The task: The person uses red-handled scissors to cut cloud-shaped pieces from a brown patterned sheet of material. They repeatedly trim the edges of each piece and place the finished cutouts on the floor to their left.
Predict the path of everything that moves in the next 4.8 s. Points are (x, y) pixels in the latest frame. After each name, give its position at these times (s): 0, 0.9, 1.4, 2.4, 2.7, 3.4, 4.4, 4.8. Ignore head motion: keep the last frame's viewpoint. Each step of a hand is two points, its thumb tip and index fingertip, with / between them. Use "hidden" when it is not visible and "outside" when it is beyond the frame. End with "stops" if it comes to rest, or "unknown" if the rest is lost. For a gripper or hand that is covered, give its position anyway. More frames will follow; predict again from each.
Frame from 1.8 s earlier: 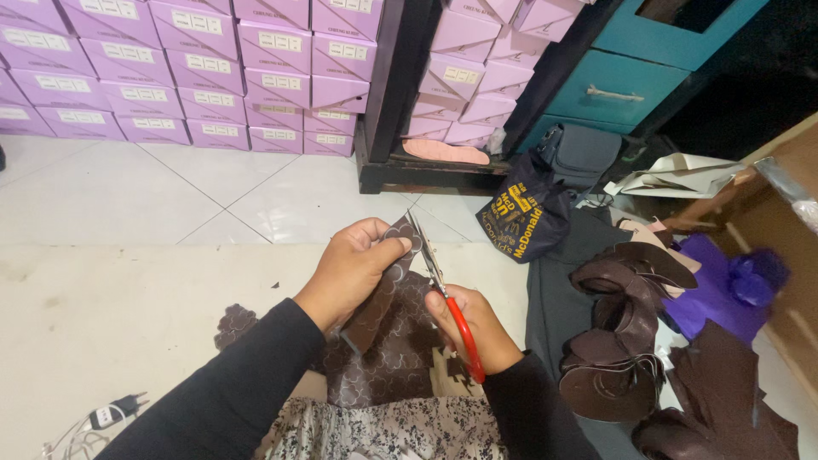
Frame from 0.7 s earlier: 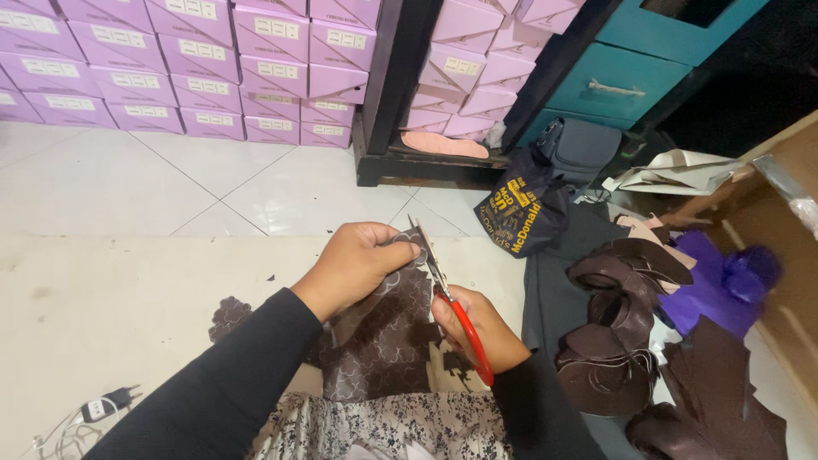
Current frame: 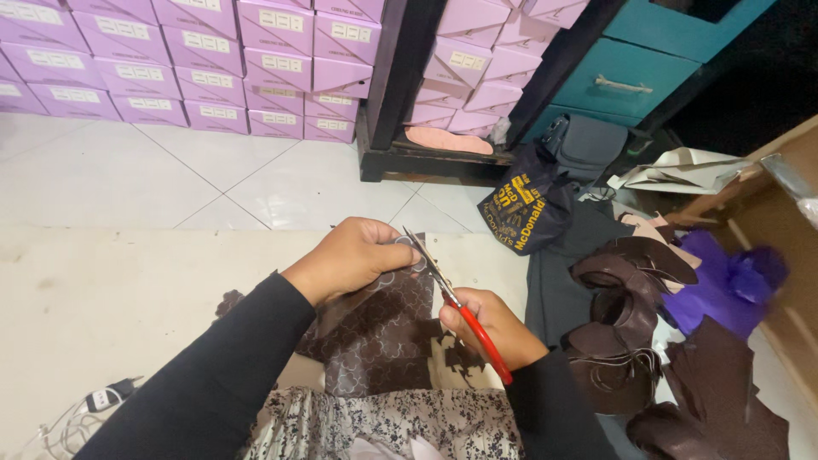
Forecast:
red-handled scissors: (455, 302) (444, 304) (446, 308) (444, 294) (440, 291) (445, 287) (496, 259) (501, 257)
brown strip with flower outlines: (367, 291) (359, 295) (363, 303) (378, 305) (386, 302) (392, 302) (409, 236) (417, 241)
left hand: (414, 255)/(415, 263) (407, 265)/(409, 273) (415, 269)/(413, 279) (420, 258)/(429, 262) (424, 255)/(431, 261) (426, 254)/(430, 258) (432, 266)/(428, 285) (327, 332)/(327, 316)
right hand: (442, 310)/(447, 325) (429, 315)/(438, 329) (431, 319)/(436, 332) (428, 315)/(439, 319) (424, 308)/(437, 314) (430, 299)/(436, 310) (456, 258)/(466, 258) (458, 258)/(471, 259)

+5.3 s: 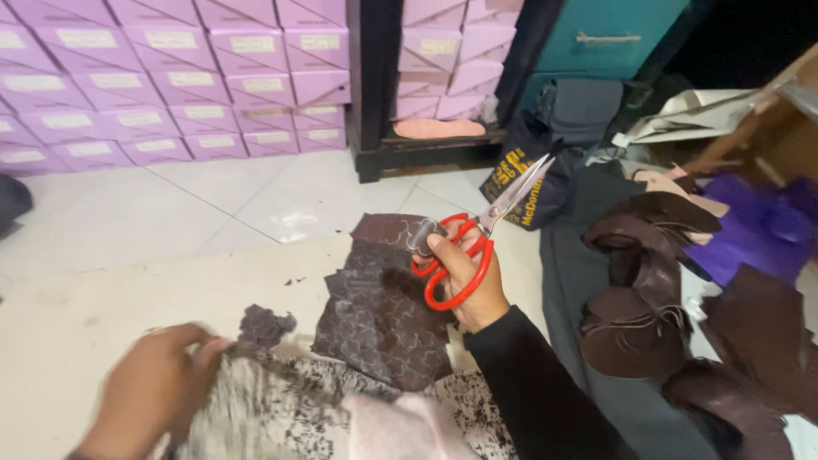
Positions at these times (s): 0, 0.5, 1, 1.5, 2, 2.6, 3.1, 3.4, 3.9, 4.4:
red-handled scissors: (478, 233) (492, 236) (463, 247) (423, 263) (420, 263) (418, 264) (424, 267) stops
brown strip with flower outlines: (396, 234) (379, 207) (351, 208) (330, 214) (332, 217) (322, 214) (326, 206) (329, 199) (336, 198) (340, 196)
left hand: (230, 347)/(225, 352) (418, 229)/(428, 246) (405, 226)/(412, 227) (393, 220)/(397, 230) (394, 223)/(398, 227) (385, 222)/(387, 220) (388, 225)/(391, 220) (387, 227)/(389, 219) (387, 235)/(391, 231) (384, 232)/(382, 218)
right hand: (436, 236)/(450, 236) (449, 236)/(457, 236) (429, 254)/(437, 262) (406, 269)/(406, 286) (404, 266)/(404, 285) (402, 263)/(409, 288) (409, 270)/(420, 292) (412, 275)/(425, 296) stops

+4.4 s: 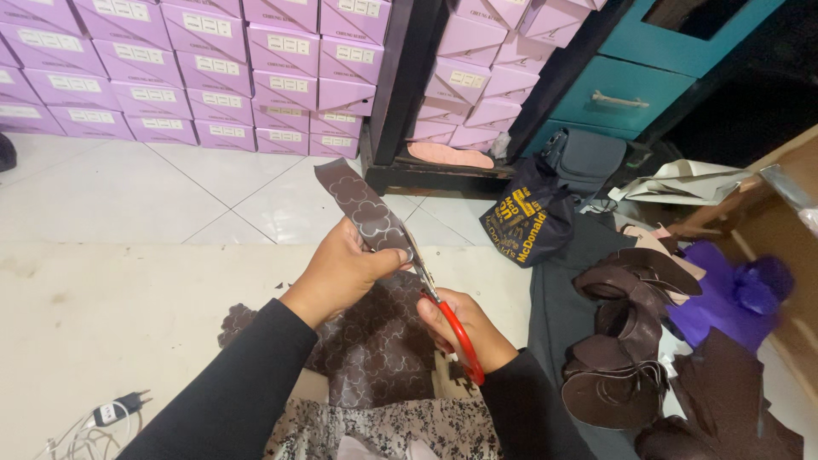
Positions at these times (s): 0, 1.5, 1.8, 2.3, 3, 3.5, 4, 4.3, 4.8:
brown strip with flower outlines: (366, 211) (373, 215) (375, 211) (375, 222) (372, 223) (368, 220) (372, 230) (368, 228) (367, 235)
left hand: (403, 253)/(402, 239) (401, 261)/(403, 242) (404, 257)/(407, 241) (412, 255)/(411, 250) (411, 266)/(413, 252) (412, 263)/(415, 249) (419, 264)/(422, 258) (420, 258)/(420, 257) (418, 254)/(421, 253)
right hand: (423, 301)/(429, 323) (422, 310)/(424, 324) (423, 308)/(421, 318) (433, 305)/(426, 318) (426, 314)/(428, 325) (423, 309)/(421, 316) (440, 311)/(432, 322) (437, 299)/(426, 315) (428, 292)/(415, 303)

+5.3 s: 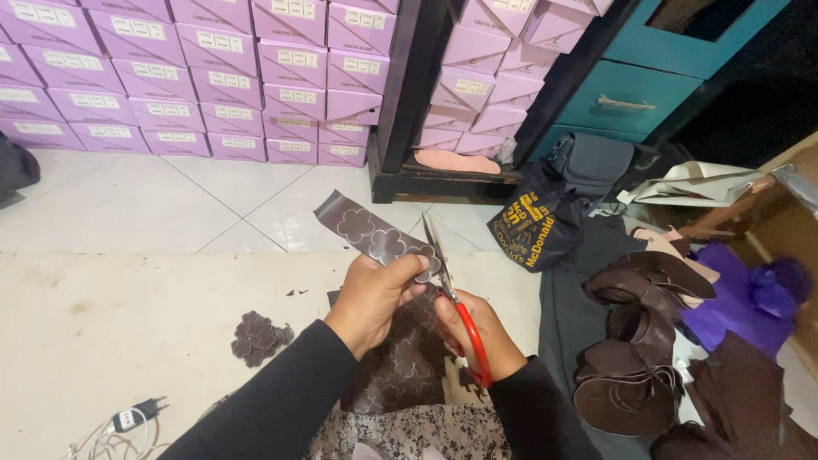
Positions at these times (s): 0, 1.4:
brown strip with flower outlines: (377, 238) (412, 231)
left hand: (421, 258)/(422, 258) (409, 246)/(414, 245)

